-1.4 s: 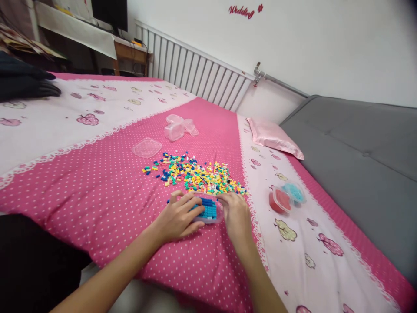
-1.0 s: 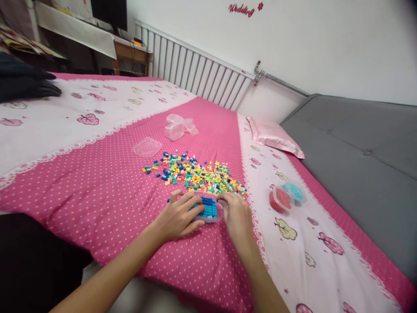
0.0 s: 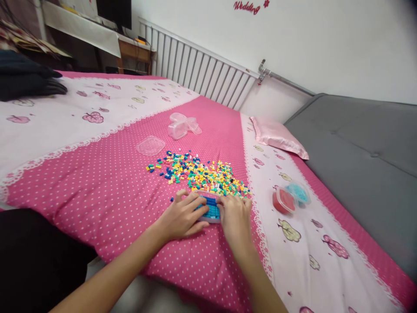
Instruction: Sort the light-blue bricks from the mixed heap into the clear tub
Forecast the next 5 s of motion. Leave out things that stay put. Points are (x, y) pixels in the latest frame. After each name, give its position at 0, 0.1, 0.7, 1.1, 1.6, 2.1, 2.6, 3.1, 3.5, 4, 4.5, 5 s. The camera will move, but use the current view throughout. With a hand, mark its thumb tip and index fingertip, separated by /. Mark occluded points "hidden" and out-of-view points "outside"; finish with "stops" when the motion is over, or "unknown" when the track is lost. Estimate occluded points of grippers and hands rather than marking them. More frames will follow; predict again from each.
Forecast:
small dark-blue brick: hidden hidden hidden hidden (250, 192) (238, 194) (223, 196) (204, 200) (200, 201) stops
left hand: (209, 223)/(208, 211) (209, 223)/(208, 211) (209, 223)/(208, 211) (208, 222)/(208, 211) (208, 221)/(208, 210) (208, 220)/(208, 210) (185, 194)/(194, 194) (192, 198)/(196, 201) (191, 199)/(196, 201) (191, 197)/(198, 196) (192, 198)/(200, 196) (191, 198)/(197, 199)
right hand: (220, 201)/(216, 204) (220, 201)/(215, 204) (221, 201)/(216, 204) (222, 202)/(216, 205) (248, 192)/(255, 188) (233, 196)/(239, 189) (233, 193)/(238, 187) (207, 204)/(203, 202) (202, 207)/(199, 207) (199, 204)/(195, 204) (199, 204)/(194, 203) (200, 201)/(198, 203)

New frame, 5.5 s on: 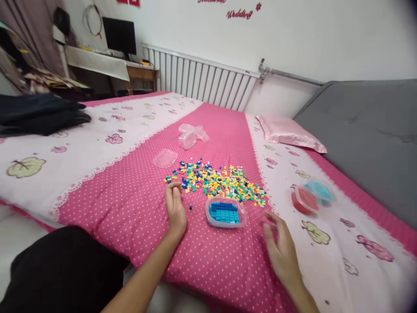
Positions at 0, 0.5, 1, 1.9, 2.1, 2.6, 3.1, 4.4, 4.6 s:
small dark-blue brick: hidden hidden hidden (213, 207) (211, 207) (222, 205) (221, 205) hidden hidden
left hand: (178, 189)/(183, 186) (177, 184)/(180, 180) (188, 187)/(186, 187) (210, 207)/(208, 204) (210, 207)/(210, 203) (213, 210)/(216, 208) (213, 211)/(216, 208) (188, 211)/(187, 206) (194, 206)/(193, 207)
right hand: (264, 222)/(263, 211) (254, 227)/(252, 216) (256, 225)/(252, 214) (216, 206)/(212, 206) (216, 206)/(213, 207) (226, 206)/(222, 206) (225, 206)/(222, 206) (261, 230)/(256, 222) (258, 229)/(253, 221)

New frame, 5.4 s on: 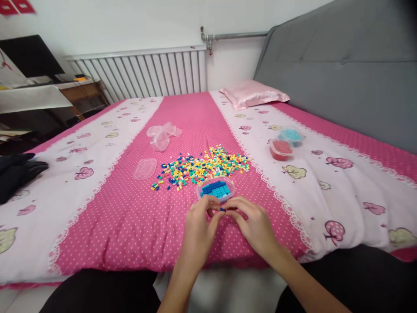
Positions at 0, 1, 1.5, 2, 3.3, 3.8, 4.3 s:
small dark-blue brick: hidden hidden hidden (168, 188) (168, 190) (192, 188) (215, 185)
left hand: (220, 211)/(220, 206) (211, 201)/(210, 192) (211, 201)/(210, 192) (211, 201)/(210, 192) (166, 192)/(166, 187) (188, 190)/(188, 186) (212, 185)/(214, 184)
right hand: (228, 209)/(223, 210) (209, 189)/(213, 184) (213, 187)/(211, 190) (208, 190)/(213, 188) (254, 198)/(255, 189) (253, 199)/(251, 191) (230, 182)/(225, 177)

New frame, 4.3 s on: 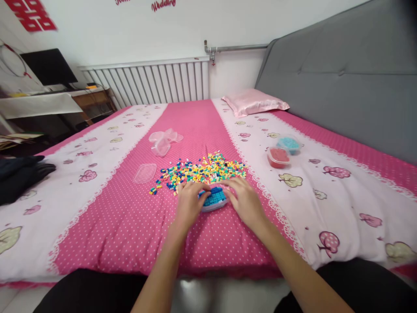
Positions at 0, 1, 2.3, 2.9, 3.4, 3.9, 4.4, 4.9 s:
left hand: (208, 192)/(209, 191) (212, 206)/(204, 185) (211, 211)/(208, 195) (213, 220)/(203, 194) (209, 215)/(200, 191) (209, 215)/(199, 191) (211, 214)/(197, 190) (159, 195)/(149, 188)
right hand: (225, 189)/(220, 184) (219, 184)/(219, 177) (217, 193)/(215, 194) (234, 189)/(232, 182) (229, 188)/(228, 182) stops

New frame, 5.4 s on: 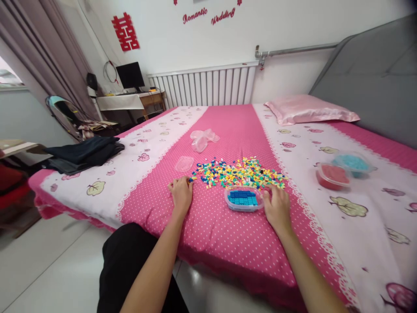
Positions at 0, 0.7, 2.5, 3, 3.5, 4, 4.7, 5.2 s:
small dark-blue brick: hidden (193, 178) (203, 182) (202, 183) (204, 183) (238, 175) (250, 180) (256, 183)
left hand: (191, 182)/(189, 179) (194, 180)/(194, 181) (206, 184)/(206, 182) (204, 184)/(204, 182) (205, 185)/(205, 182) (237, 177)/(238, 174) (252, 181)/(251, 185) (228, 180)/(226, 179)

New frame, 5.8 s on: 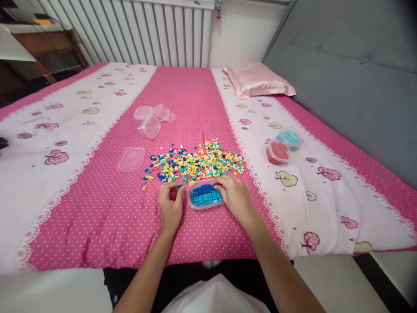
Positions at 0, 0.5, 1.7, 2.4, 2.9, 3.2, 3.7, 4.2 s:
small dark-blue brick: (180, 186) (181, 187) (211, 184) hidden hidden hidden hidden hidden
left hand: (182, 186)/(180, 186) (184, 187)/(182, 187) (215, 185)/(207, 188) (213, 192)/(212, 190) (218, 200)/(214, 193) stops
right hand: (214, 185)/(212, 187) (212, 190)/(214, 191) (216, 185)/(209, 184) (215, 188)/(217, 180) (213, 191)/(216, 184) stops

